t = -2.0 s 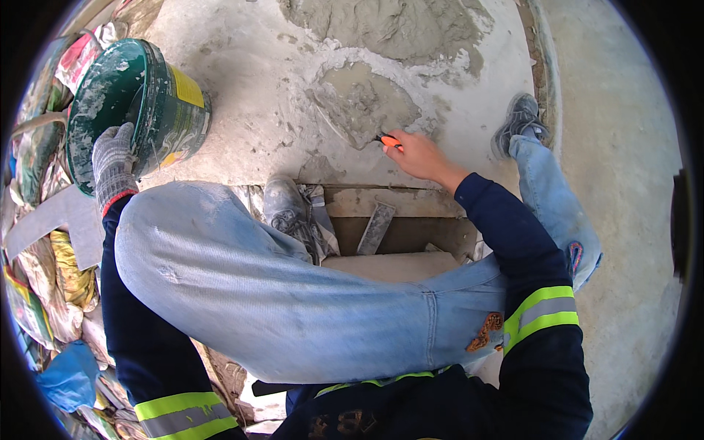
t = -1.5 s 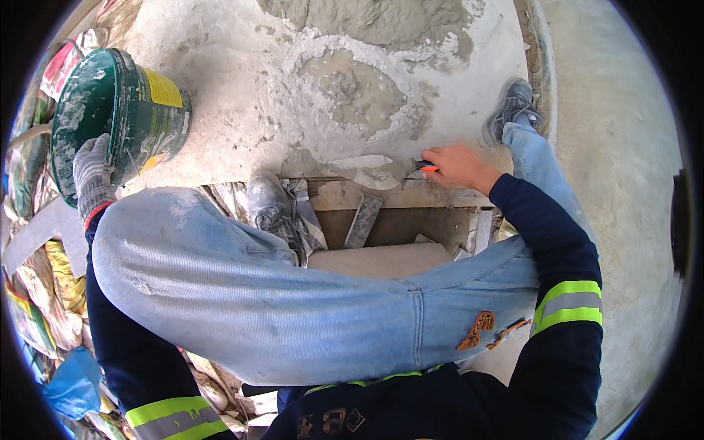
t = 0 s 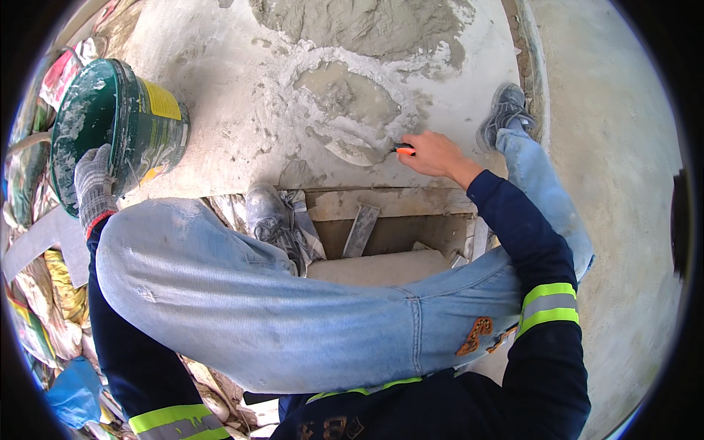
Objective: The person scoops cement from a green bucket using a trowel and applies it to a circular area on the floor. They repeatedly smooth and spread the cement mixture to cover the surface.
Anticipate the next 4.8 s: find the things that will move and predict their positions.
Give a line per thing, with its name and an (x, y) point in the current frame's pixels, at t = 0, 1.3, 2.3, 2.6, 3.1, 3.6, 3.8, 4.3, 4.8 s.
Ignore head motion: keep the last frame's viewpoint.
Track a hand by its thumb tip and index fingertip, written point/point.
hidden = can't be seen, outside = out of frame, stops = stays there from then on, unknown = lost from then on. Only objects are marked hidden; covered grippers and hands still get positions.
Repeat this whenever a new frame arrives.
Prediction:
trowel with orange and black handle: (370, 151) (394, 144) (416, 115) (422, 86) (353, 104) (394, 92) (358, 90) (394, 103) (376, 129)
right hand: (404, 156)/(413, 149) (363, 171)/(383, 170) (414, 153)/(426, 140) (441, 134)/(448, 127) (384, 131)/(381, 110) (425, 121)/(428, 109) (388, 124)/(393, 112) (432, 138)/(431, 123) (409, 158)/(410, 149)

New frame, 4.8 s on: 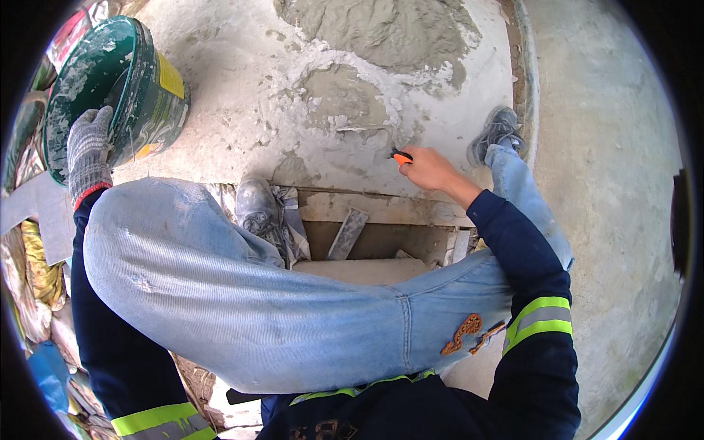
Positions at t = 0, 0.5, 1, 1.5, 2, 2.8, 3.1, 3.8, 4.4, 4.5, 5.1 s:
trowel with orange and black handle: (376, 136) (370, 108) (333, 107) (360, 102) (365, 92) (366, 108) (396, 121) (371, 89) (373, 106) (378, 121) (396, 98)
right hand: (405, 168)/(406, 160) (395, 145)/(396, 131) (371, 139)/(368, 119) (398, 136)/(390, 117) (393, 127)/(392, 118) (395, 142)/(394, 126) (434, 156)/(426, 137) (408, 119)/(402, 104) (407, 137)/(404, 127) (415, 144)/(411, 133) (426, 128)/(423, 115)

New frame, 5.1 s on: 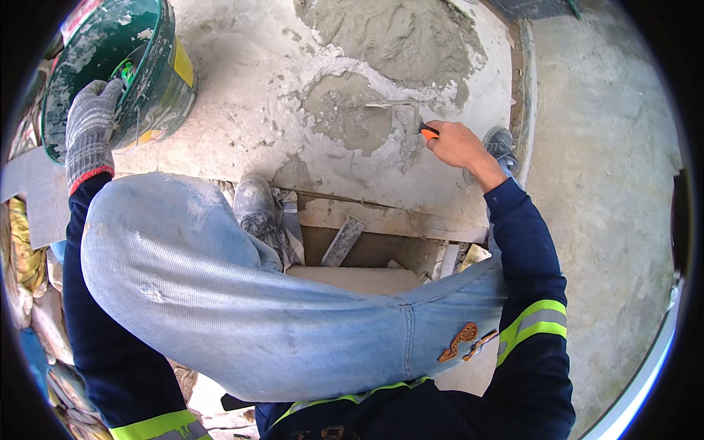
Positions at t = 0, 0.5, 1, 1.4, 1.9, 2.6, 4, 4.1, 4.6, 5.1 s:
trowel with orange and black handle: (405, 111) (416, 136) (413, 138) (449, 142) (421, 138) (429, 162) (397, 187) (390, 196) (387, 153) (412, 122)
green bucket with yellow label: (120, 75) (124, 75) (123, 81) (123, 82) (122, 79) (122, 81) (118, 84) (137, 68) (129, 73) (125, 72)
left hand: (118, 81)/(110, 92) (110, 83)/(104, 91) (102, 88)/(95, 94) (105, 87)/(100, 94) (107, 86)/(101, 94) (107, 86)/(99, 93) (107, 86)/(100, 92) (114, 77)/(108, 84) (111, 78)/(104, 85) (115, 79)/(108, 88)
right hand: (432, 143)/(429, 131) (438, 178)/(440, 165) (426, 180)/(432, 174) (439, 169)/(440, 169) (423, 157)/(413, 159) (421, 179)/(411, 180) (378, 190)/(375, 195) (368, 193)/(362, 197) (353, 166)/(358, 170) (422, 163)/(429, 152)

